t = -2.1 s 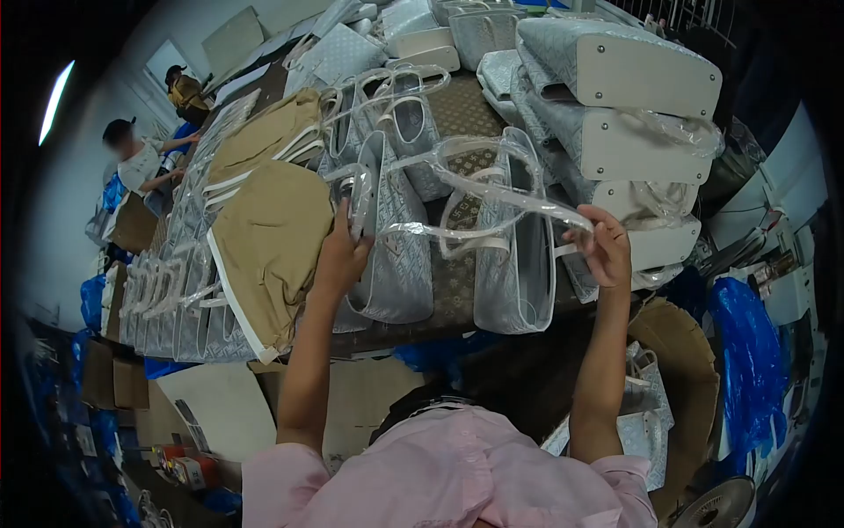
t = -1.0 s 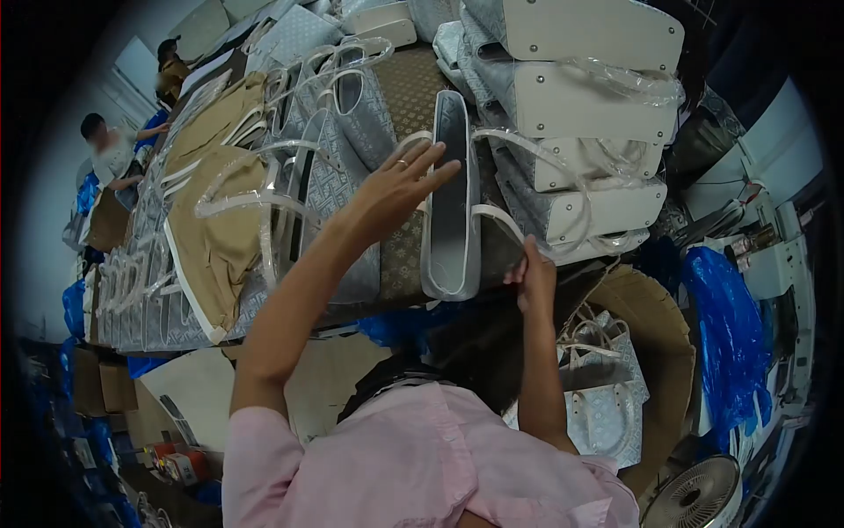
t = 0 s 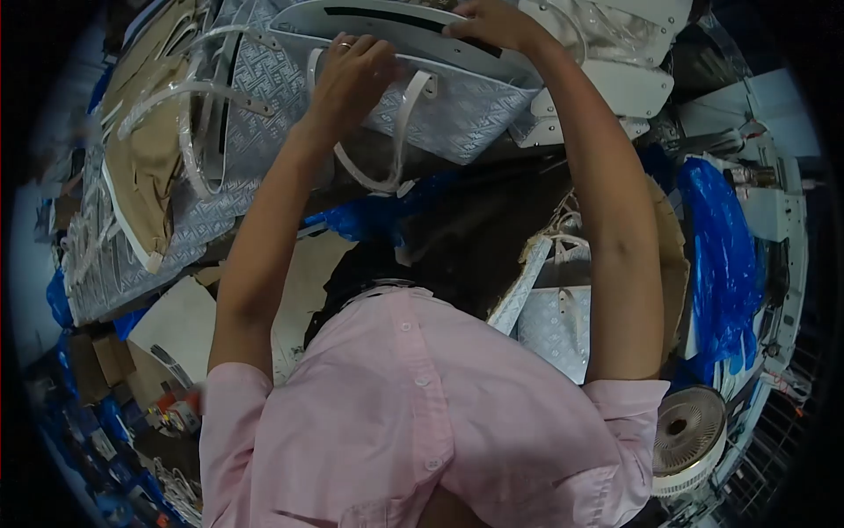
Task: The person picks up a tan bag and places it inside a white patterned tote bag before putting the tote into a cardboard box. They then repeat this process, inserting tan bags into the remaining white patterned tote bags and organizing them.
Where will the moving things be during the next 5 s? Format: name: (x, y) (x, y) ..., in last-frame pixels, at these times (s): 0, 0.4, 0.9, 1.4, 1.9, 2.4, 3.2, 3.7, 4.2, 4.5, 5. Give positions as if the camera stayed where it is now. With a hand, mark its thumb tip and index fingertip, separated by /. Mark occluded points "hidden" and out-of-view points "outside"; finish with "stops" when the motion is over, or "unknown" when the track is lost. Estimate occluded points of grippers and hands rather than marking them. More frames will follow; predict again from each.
white patterned tote bag: (429, 82) (421, 88) (422, 94) (404, 102) (403, 77) (403, 77) (403, 77) (406, 79) (410, 80) (413, 81) (428, 131)
tan liner bag with white trim: (145, 165) (145, 165) (145, 165) (145, 165) (145, 165) (142, 155) (36, 253) (92, 128) (494, 84) outside (317, 34)
left hand: (398, 69)/(391, 57) (398, 82)/(398, 68) (411, 98)/(402, 76) (396, 94)/(402, 72) (192, 127)/(179, 101) (123, 217)/(139, 223) unknown
right hand: (444, 26)/(453, 19) (585, 103)/(581, 85) (518, 135)/(534, 114) (498, 133)/(536, 122) (522, 127)/(535, 124) (457, 164)/(476, 170) (125, 271)/(94, 261) (241, 301)/(138, 258) (625, 231)/(639, 187) unknown

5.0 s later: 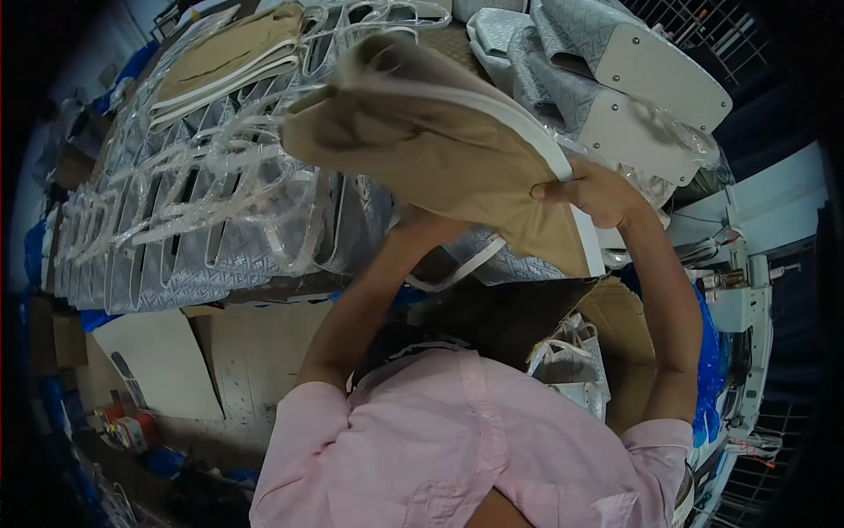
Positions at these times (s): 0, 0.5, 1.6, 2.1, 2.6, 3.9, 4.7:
white patterned tote bag: (491, 253) (476, 243) (476, 230) (476, 213) (474, 240) stops
tan liner bag with white trim: (448, 152) (463, 187) (485, 181) (467, 169) (450, 198) (455, 195) (466, 199)
left hand: (485, 190)/(484, 164) (451, 207)/(453, 197) (428, 158)/(425, 152) (400, 132)/(389, 123) (406, 175)/(388, 160) (416, 144)/(423, 136) (417, 145)/(416, 141)
right hand: (532, 189)/(529, 169) (535, 206)/(520, 189) (535, 212)/(519, 197) (526, 198)/(510, 180) (439, 176)/(440, 165) (440, 177)/(420, 146) (444, 152)/(432, 140)

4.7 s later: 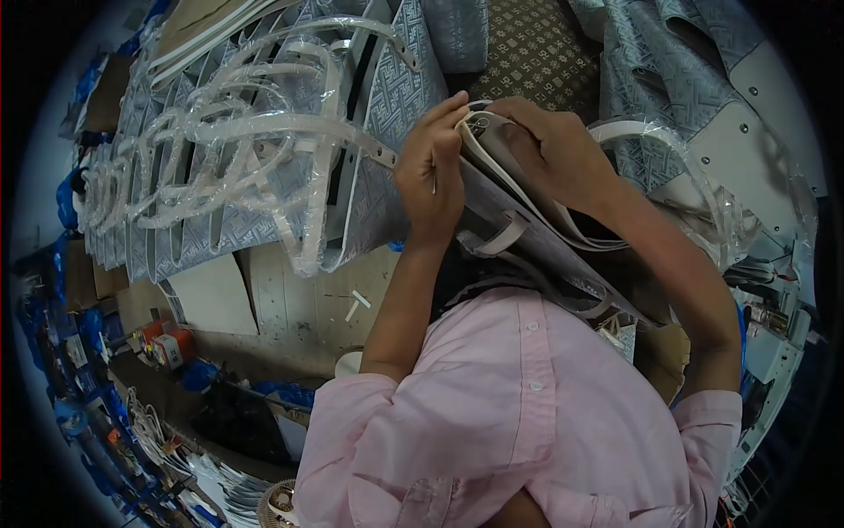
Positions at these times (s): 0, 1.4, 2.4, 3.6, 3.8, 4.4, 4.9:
white patterned tote bag: (534, 231) (507, 213) (476, 167) (561, 289) (554, 287) (550, 286) (575, 255)
tan liner bag with white trim: (527, 185) (511, 200) (472, 182) (565, 259) (567, 259) (595, 256) (599, 219)
left hand: (462, 127)/(464, 111) (451, 168)/(431, 124) (460, 194)/(444, 154) (427, 204)/(435, 197) (426, 193)/(431, 201) (401, 252)/(402, 238) (429, 316)/(422, 276)
right hand: (504, 132)/(489, 110) (481, 176)/(504, 181) (479, 216)/(489, 205) (497, 223)/(484, 213) (502, 221)/(485, 216) (458, 240)/(449, 233) (460, 287)/(446, 283)

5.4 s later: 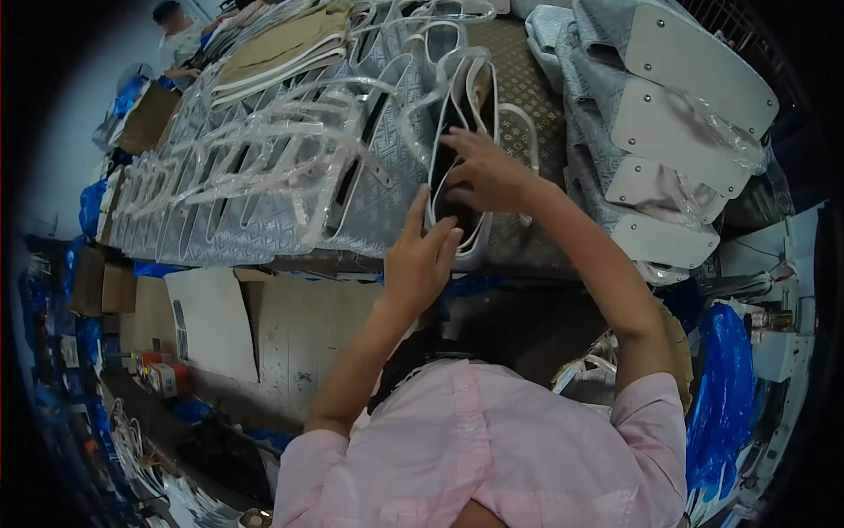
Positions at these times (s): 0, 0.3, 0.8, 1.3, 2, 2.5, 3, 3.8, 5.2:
white patterned tote bag: (462, 158) (460, 164) (456, 162) (460, 161) (459, 167) (462, 170) (479, 188) (516, 157) (514, 171)
tan liner bag with white trim: (467, 132) (462, 151) (461, 150) (466, 154) (464, 160) (466, 158) (483, 180) (515, 145) (529, 169)
left hand: (451, 243)/(447, 218) (445, 263)/(451, 237) (455, 265)/(436, 254) (458, 258)/(438, 253) (421, 246)/(426, 219) (468, 258)/(454, 240) (460, 263)/(467, 220) (522, 239)/(524, 220) (421, 172)/(426, 167)
right hand: (456, 192)/(451, 183) (482, 198)/(485, 188) (485, 144)/(488, 151) (509, 145)/(513, 143) (519, 160)/(518, 156) (519, 182)/(512, 172) (503, 227)/(504, 205) (529, 277)/(535, 259) (509, 155)/(492, 115)

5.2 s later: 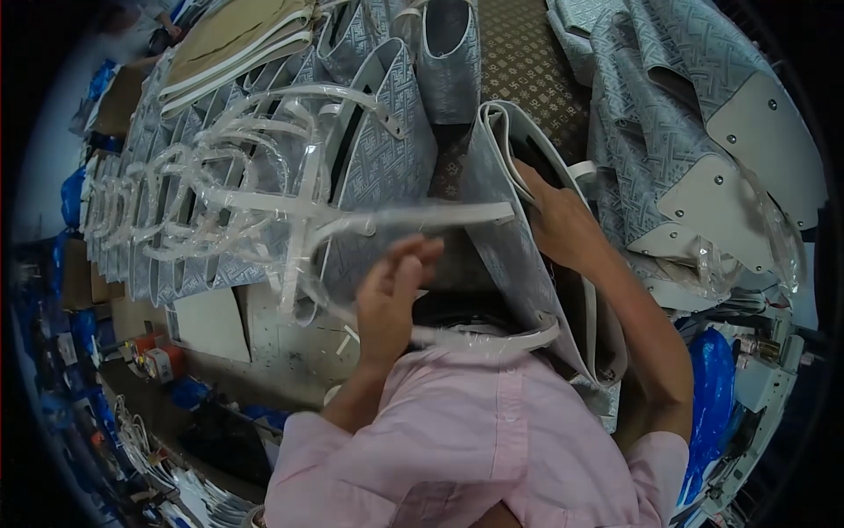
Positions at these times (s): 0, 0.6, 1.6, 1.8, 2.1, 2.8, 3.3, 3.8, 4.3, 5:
white patterned tote bag: (534, 244) (533, 269) (482, 193) (472, 186) (465, 181) (482, 186) (515, 290) (522, 301) (517, 297) (528, 309)
tan liner bag with white trim: (554, 244) (557, 269) (478, 196) (476, 195) (478, 195) (476, 194) (526, 290) (535, 296) (529, 289) (545, 300)
left hand: (414, 262)/(420, 243) (496, 130)/(497, 133) (482, 229)/(468, 183) (483, 238)/(456, 188) (486, 237)/(455, 189) (466, 210)/(457, 189) (456, 196)/(456, 189) (450, 194)/(450, 192) (453, 195)/(454, 189) (446, 200)/(437, 197)
right hand: (530, 212)/(514, 154) (513, 197)/(510, 137) (484, 219)/(491, 212) (487, 224)/(490, 214) (488, 228)/(491, 220) (476, 220)/(486, 213) (465, 223)/(487, 221) (485, 212)/(496, 213) (476, 194)/(491, 195) (475, 218)/(488, 217)

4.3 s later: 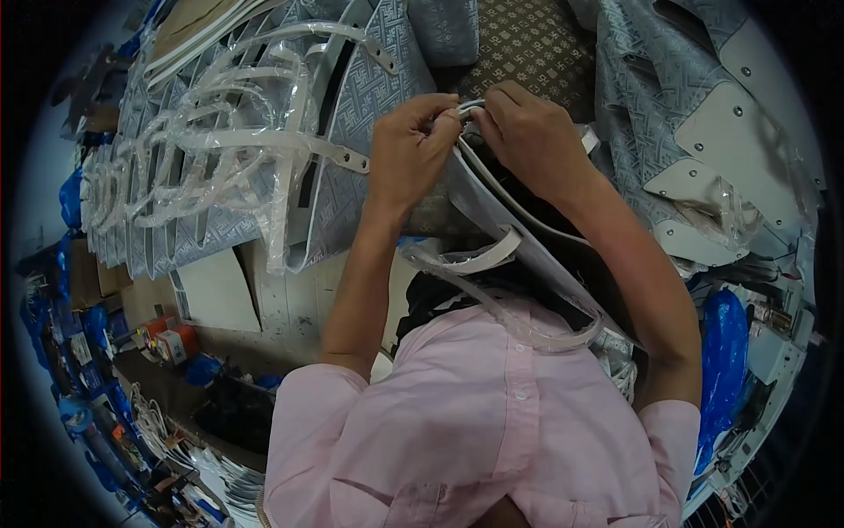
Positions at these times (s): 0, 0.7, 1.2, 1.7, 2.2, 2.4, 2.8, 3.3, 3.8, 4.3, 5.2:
white patterned tote bag: (530, 227) (542, 242) (531, 259) (469, 270) (438, 269) (455, 256) (443, 260) (445, 235) (457, 215) (477, 178) (505, 194)
tan liner bag with white trim: (543, 218) (560, 232) (545, 238) (493, 263) (444, 262) (462, 246) (457, 249) (458, 224) (464, 211) (491, 181) (501, 185)
left hand: (451, 116)/(453, 112) (444, 122)/(435, 121) (439, 151)/(430, 148) (349, 330)/(354, 290) (417, 323)/(418, 291) (422, 312)/(431, 293) (426, 315)/(421, 286) (427, 316)/(428, 290) (430, 316)/(431, 299) (471, 324)/(450, 308) (447, 337)/(439, 328)
right hand: (477, 115)/(493, 114) (477, 140)/(492, 140) (481, 156)/(495, 153) (364, 309)/(360, 294) (442, 249)/(436, 214) (468, 237)/(487, 201) (536, 208)/(558, 190) (547, 202)/(558, 191) (543, 191)/(544, 184) (533, 176)/(538, 174) (554, 49)/(553, 33)

